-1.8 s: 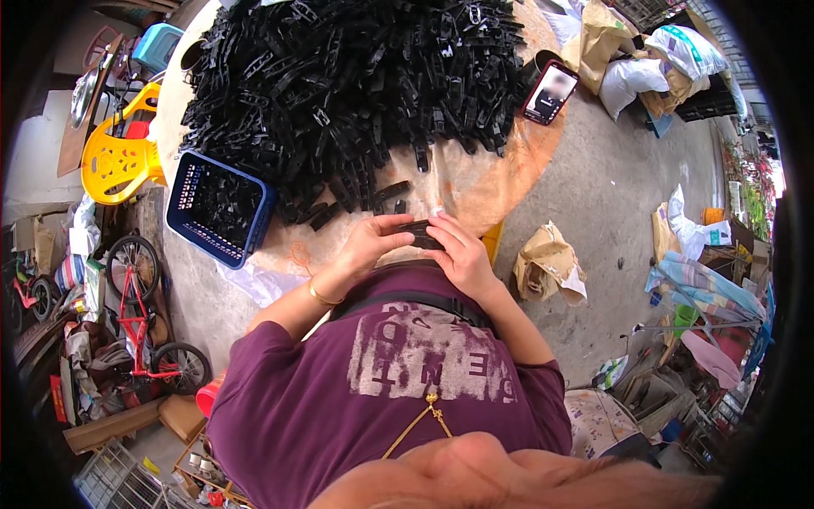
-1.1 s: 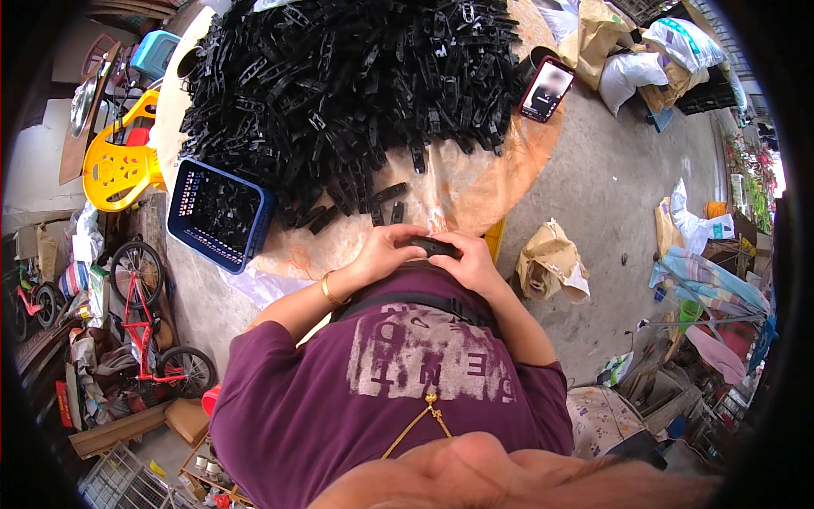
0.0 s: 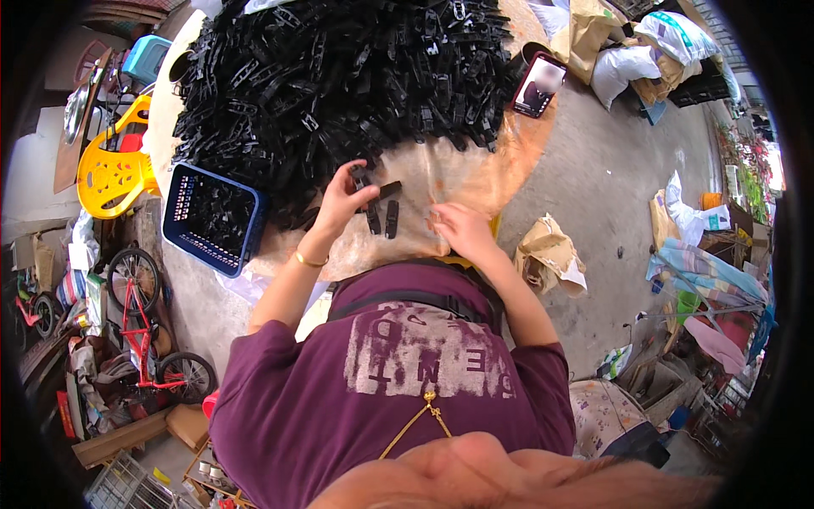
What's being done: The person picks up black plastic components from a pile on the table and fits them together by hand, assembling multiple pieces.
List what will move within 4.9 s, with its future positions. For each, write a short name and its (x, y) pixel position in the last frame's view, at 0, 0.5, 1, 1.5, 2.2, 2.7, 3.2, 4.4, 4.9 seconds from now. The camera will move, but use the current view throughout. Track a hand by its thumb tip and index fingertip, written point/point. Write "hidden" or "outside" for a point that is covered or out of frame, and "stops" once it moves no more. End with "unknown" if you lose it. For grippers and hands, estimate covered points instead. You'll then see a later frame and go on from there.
black plastic clip piece: (360, 178) (358, 202) (386, 207) (384, 219) (468, 252) hidden hidden hidden hidden
black plastic clip piece: (388, 190) (375, 200) (412, 205) (398, 223) (474, 254) hidden hidden hidden hidden
black plastic clip piece: (392, 219) (392, 219) (392, 219) (392, 219) (392, 219) (372, 232) (367, 216) (389, 230) (399, 230)
black plastic clip piece: hidden hidden hidden hidden hidden hidden (400, 196) (407, 222) (416, 235)
left hand: (378, 189)/(366, 165) (377, 217)/(363, 185) (401, 219)/(385, 185) (390, 227)/(386, 206) (396, 219)/(383, 208) (387, 236)/(373, 228) (385, 224)/(379, 211) (383, 217)/(397, 215) (397, 238)/(398, 212)
right hand: (441, 226)/(439, 209) (387, 203)/(382, 188) (412, 210)/(410, 191) (409, 232)/(403, 214) (473, 259)/(479, 244) (363, 184)/(370, 161) (405, 204)/(407, 188) (421, 237)/(413, 225) (414, 243)/(419, 211)

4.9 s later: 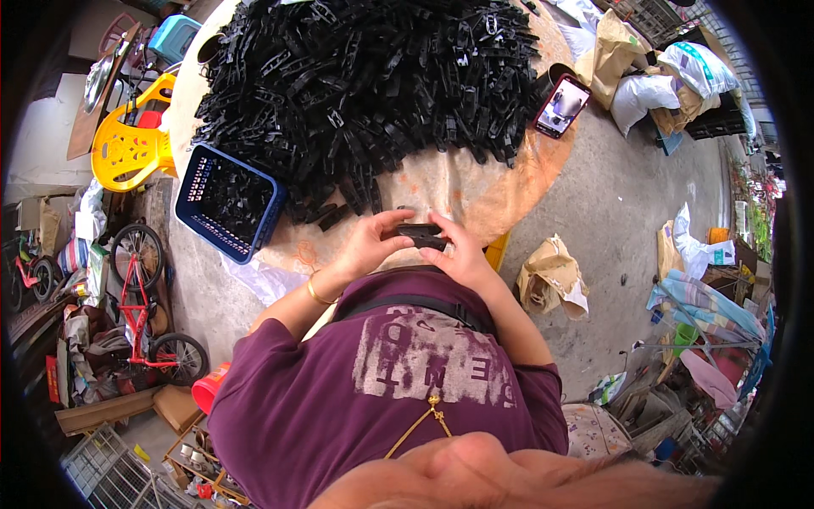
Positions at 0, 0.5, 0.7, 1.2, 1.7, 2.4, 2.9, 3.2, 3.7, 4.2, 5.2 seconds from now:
black plastic clip piece: (420, 232) (449, 255) (480, 269) hidden hidden hidden hidden hidden hidden hidden hidden
black plastic clip piece: (429, 241) (451, 260) (483, 273) hidden hidden hidden hidden hidden hidden hidden hidden
black plastic clip piece: hidden hidden hidden hidden hidden hidden (409, 178) (419, 206) (419, 217) (425, 224) (416, 232)
black plastic clip piece: hidden hidden hidden hidden hidden (472, 196) (454, 216) (438, 222) (435, 227) (437, 232) (427, 240)
left hand: (410, 241)/(414, 216) (411, 245)/(413, 208) (370, 182)/(345, 152) (414, 188)/(400, 162) (407, 185)/(408, 178) (401, 163)/(410, 147) (404, 180)/(414, 168) (414, 212)/(424, 195) (413, 221)/(423, 208) (417, 227)/(420, 206) (414, 244)/(413, 223)
right hand: (426, 249)/(434, 218) (452, 271)/(457, 256) (483, 279)/(489, 263) (415, 238)/(412, 220) (429, 166)/(425, 151) (465, 207)/(467, 202) (443, 221)/(446, 206) (435, 231)/(440, 215) (436, 238)/(439, 221) (437, 241)/(441, 220) (434, 253)/(432, 231)

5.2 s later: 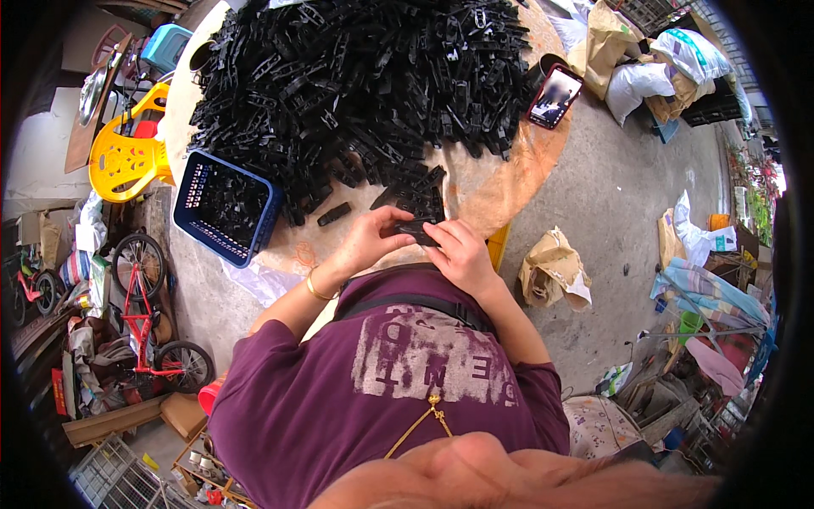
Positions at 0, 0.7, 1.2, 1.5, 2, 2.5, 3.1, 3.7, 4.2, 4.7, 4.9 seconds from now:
black plastic clip piece: (413, 229) (452, 250) hidden hidden hidden hidden hidden hidden hidden hidden hidden
black plastic clip piece: (425, 237) (455, 255) hidden hidden hidden hidden hidden hidden hidden hidden hidden
black plastic clip piece: hidden hidden hidden (449, 195) (444, 217) (448, 212) (440, 222) (431, 237) (480, 264) hidden hidden
black plastic clip piece: hidden hidden hidden hidden hidden (409, 188) (415, 216) (424, 232) (477, 261) hidden hidden
left hand: (411, 240)/(410, 219) (427, 251)/(433, 225) (386, 205)/(377, 185) (383, 186)/(381, 172) (408, 132)/(409, 113) (401, 195)/(401, 181) (412, 222)/(414, 202) (415, 241)/(419, 222) (378, 168)/(384, 148) (391, 126)/(387, 116) (390, 145)/(383, 127)
right hand: (432, 249)/(429, 226) (454, 263)/(456, 246) (428, 221)/(437, 197) (447, 202)/(451, 193) (436, 221)/(438, 213) (440, 220)/(438, 202) (436, 223)/(433, 207) (427, 248)/(428, 223) (477, 268)/(481, 257) (439, 191)/(429, 173) (439, 197)/(436, 182)

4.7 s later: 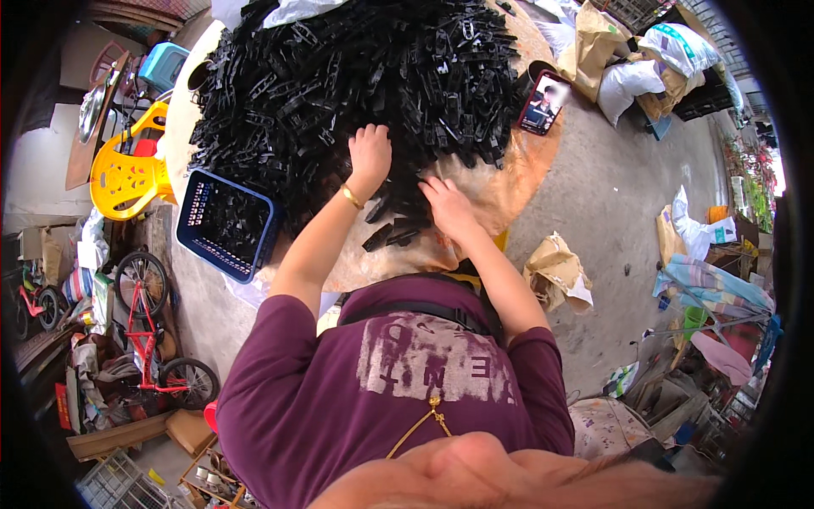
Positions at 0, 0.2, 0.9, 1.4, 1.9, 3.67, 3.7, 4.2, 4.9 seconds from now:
black plastic clip piece: hidden (381, 151) (409, 228) (406, 235) (420, 244) hidden hidden hidden hidden
black plastic clip piece: hidden (435, 202) (432, 234) (428, 239) (430, 248) hidden hidden hidden hidden
black plastic clip piece: hidden hidden hidden hidden hidden (418, 176) (418, 178) (420, 211) (421, 220)
left hand: (386, 141)/(382, 131) (386, 159)/(378, 142) (411, 234)/(416, 215) (409, 243)/(414, 222) (414, 250)/(422, 232) (417, 165)/(419, 164) (415, 169)/(418, 167) (421, 221)/(426, 199) (421, 227)/(422, 208)
right hand: (436, 202)/(425, 186) (436, 209)/(433, 194) (426, 242)/(422, 224) (423, 239)/(421, 225) (424, 256)/(424, 236) (437, 229)/(440, 223) (440, 225)/(444, 216) (440, 225)/(446, 205) (435, 236)/(437, 213)

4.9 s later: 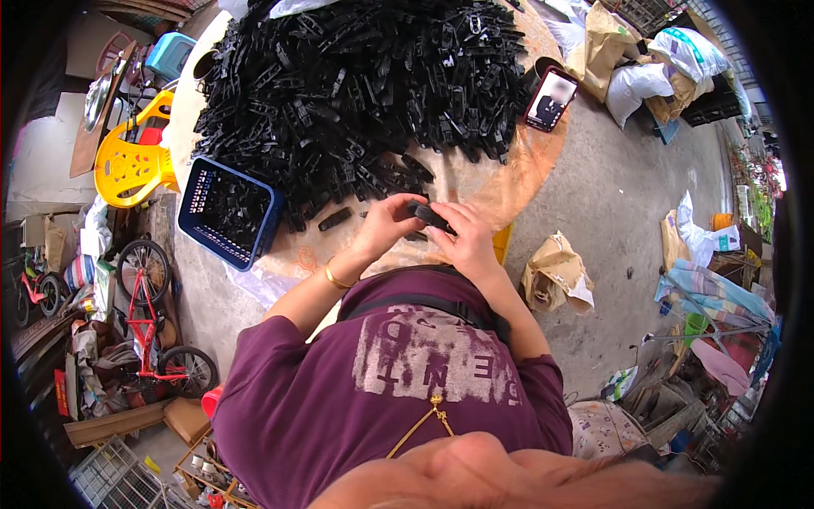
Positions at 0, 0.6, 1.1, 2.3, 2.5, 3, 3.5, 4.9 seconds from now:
black plastic clip piece: (422, 213) (416, 223) (452, 250) hidden hidden hidden hidden hidden
black plastic clip piece: (438, 223) (427, 229) (457, 253) hidden hidden hidden hidden hidden
black plastic clip piece: hidden hidden hidden hidden (412, 143) (411, 207) (415, 216) (424, 226)
left hand: (422, 220)/(424, 201) (415, 230)/(416, 212) (428, 250)/(435, 224) (402, 142)/(408, 137) (413, 147)/(413, 141) (407, 190)/(427, 193) (411, 200)/(432, 213) (408, 209)/(425, 222)
right hand: (436, 229)/(438, 205) (428, 236)/(428, 208) (455, 262)/(457, 243) (445, 217)/(447, 194) (452, 217)/(455, 193) (445, 225)/(448, 207) (450, 220)/(452, 206) (439, 235)/(439, 219)

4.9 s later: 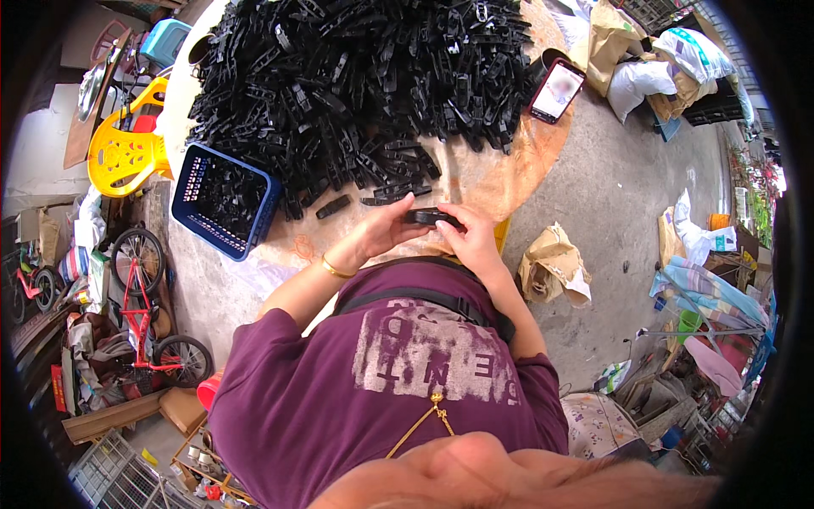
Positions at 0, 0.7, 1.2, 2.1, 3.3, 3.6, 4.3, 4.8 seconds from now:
black plastic clip piece: (440, 219) (434, 229) (476, 249) hidden hidden hidden hidden hidden
black plastic clip piece: (425, 215) (427, 224) (472, 248) hidden hidden hidden hidden hidden
black plastic clip piece: hidden hidden hidden (462, 192) (445, 212) (432, 221) (438, 223) (476, 249)
black plastic clip piece: hidden hidden hidden hidden (420, 197) (419, 217) (428, 213) (473, 245)
left hand: (409, 198)/(426, 211) (426, 237)/(428, 221) (401, 150)/(400, 132) (415, 134)/(419, 130) (413, 193)/(424, 191) (412, 196)/(421, 205) (417, 222)/(423, 197) (420, 213)/(425, 191)
right hand: (441, 225)/(441, 208) (434, 240)/(437, 216) (482, 251)/(486, 238) (464, 197)/(459, 192) (446, 222)/(446, 198) (439, 227)/(434, 207) (431, 233)/(436, 204) (474, 254)/(479, 243)

